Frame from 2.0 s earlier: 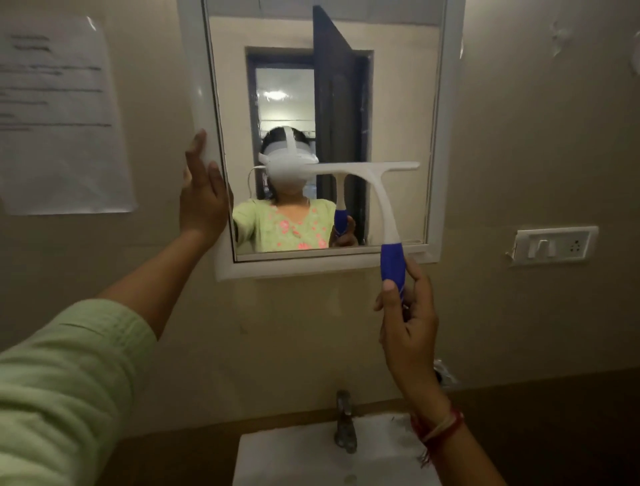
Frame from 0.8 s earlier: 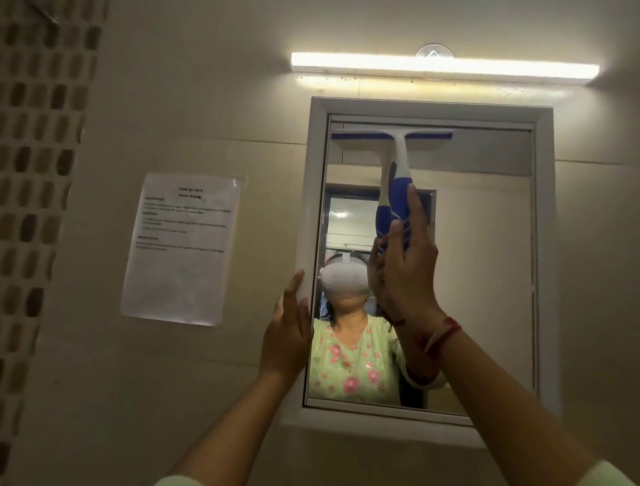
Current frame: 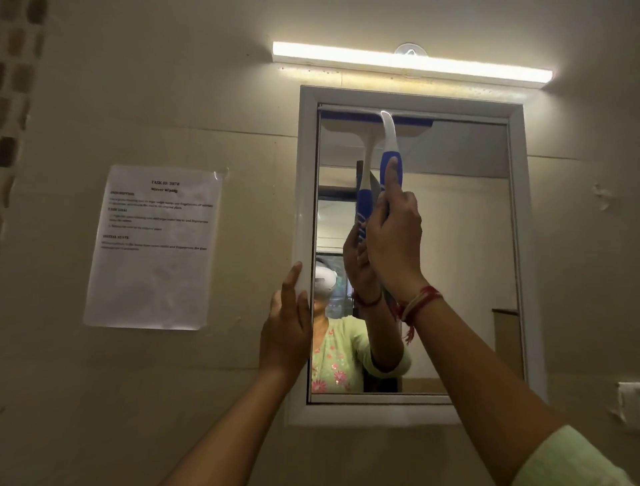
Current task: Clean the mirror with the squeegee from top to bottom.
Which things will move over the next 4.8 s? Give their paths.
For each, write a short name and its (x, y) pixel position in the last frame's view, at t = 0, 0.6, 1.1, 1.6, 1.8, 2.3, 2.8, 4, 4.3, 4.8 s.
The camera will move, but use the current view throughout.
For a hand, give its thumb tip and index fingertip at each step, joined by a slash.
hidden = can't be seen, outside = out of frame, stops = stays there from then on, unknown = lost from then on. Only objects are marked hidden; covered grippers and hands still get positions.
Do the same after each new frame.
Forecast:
white and blue squeegee: (391, 143) (393, 146) (392, 154) (392, 183) (392, 194) (393, 242) (395, 281) (396, 399) (397, 420) (400, 453)
right hand: (379, 196)/(401, 156) (379, 202)/(402, 159) (378, 211)/(402, 169) (378, 240)/(404, 197) (377, 250)/(403, 210) (373, 300)/(405, 266) (379, 352)/(405, 309) outside/(407, 439) outside/(409, 463) outside

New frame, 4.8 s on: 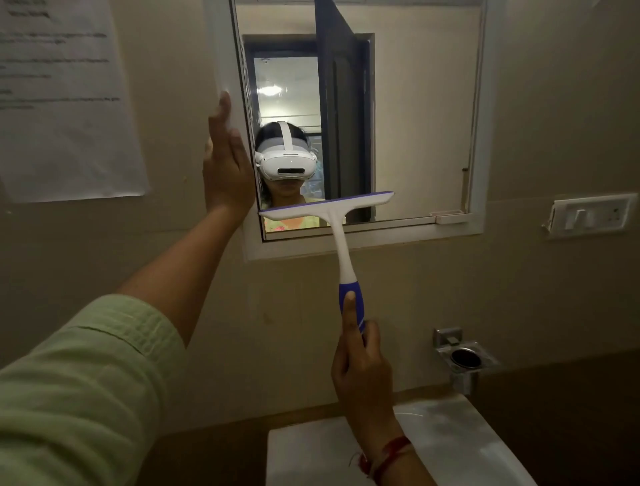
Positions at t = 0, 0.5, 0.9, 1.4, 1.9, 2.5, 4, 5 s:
white and blue squeegee: (345, 264) (347, 288) (400, 222) outside outside outside (432, 10) (422, 152)
right hand: (331, 335)/(355, 291) (338, 359)/(356, 316) (384, 296)/(404, 259) (479, 49)/outside outside outside (422, 93)/(451, 29) (407, 224)/(429, 179)

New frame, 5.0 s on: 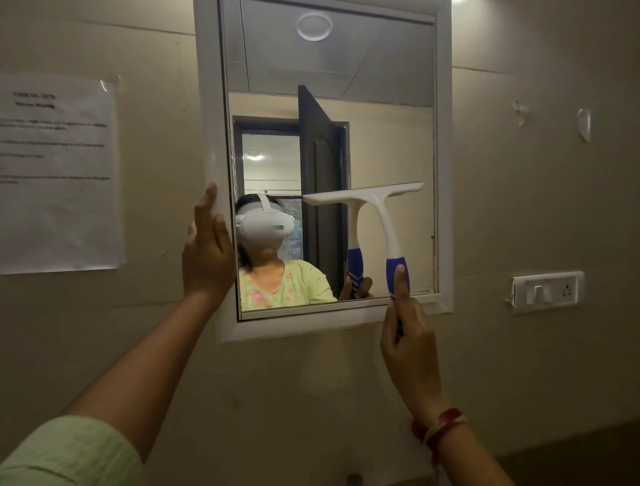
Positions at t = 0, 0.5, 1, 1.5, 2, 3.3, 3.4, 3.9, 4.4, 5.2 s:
white and blue squeegee: (392, 243) (390, 297) (390, 341) (390, 363) (447, 194) (413, 58) (411, 62) (414, 118) (414, 197) (414, 286)
right hand: (381, 308)/(399, 268) (380, 364)/(401, 322) (379, 412)/(400, 368) (381, 435)/(392, 395) (437, 266)/(461, 227) (409, 109)/(433, 67) (408, 113)/(431, 72) (412, 171)/(434, 130) (410, 254)/(431, 216) (403, 349)/(426, 315)

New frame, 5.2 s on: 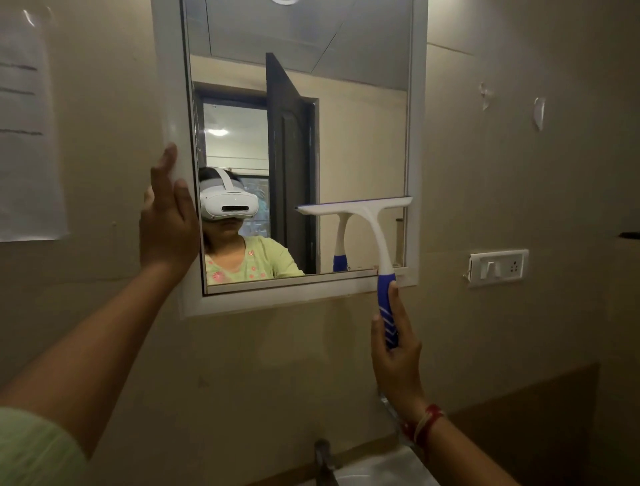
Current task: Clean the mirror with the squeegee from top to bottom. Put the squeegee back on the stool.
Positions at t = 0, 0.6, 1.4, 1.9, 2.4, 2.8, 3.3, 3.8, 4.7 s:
white and blue squeegee: (384, 259) (379, 311) (382, 329) (369, 244) (341, 243) (361, 242) (228, 480) outside outside
left hand: (178, 179)/(170, 145) (180, 180)/(170, 146) (178, 178)/(169, 144) (178, 179)/(170, 146) (178, 179)/(169, 146) (191, 215)/(164, 179) outside unknown
right hand: (372, 320)/(395, 285) (362, 369)/(382, 335) (368, 391)/(382, 357) (354, 312)/(381, 272) (329, 312)/(353, 273) (375, 318)/(380, 275) outside outside outside

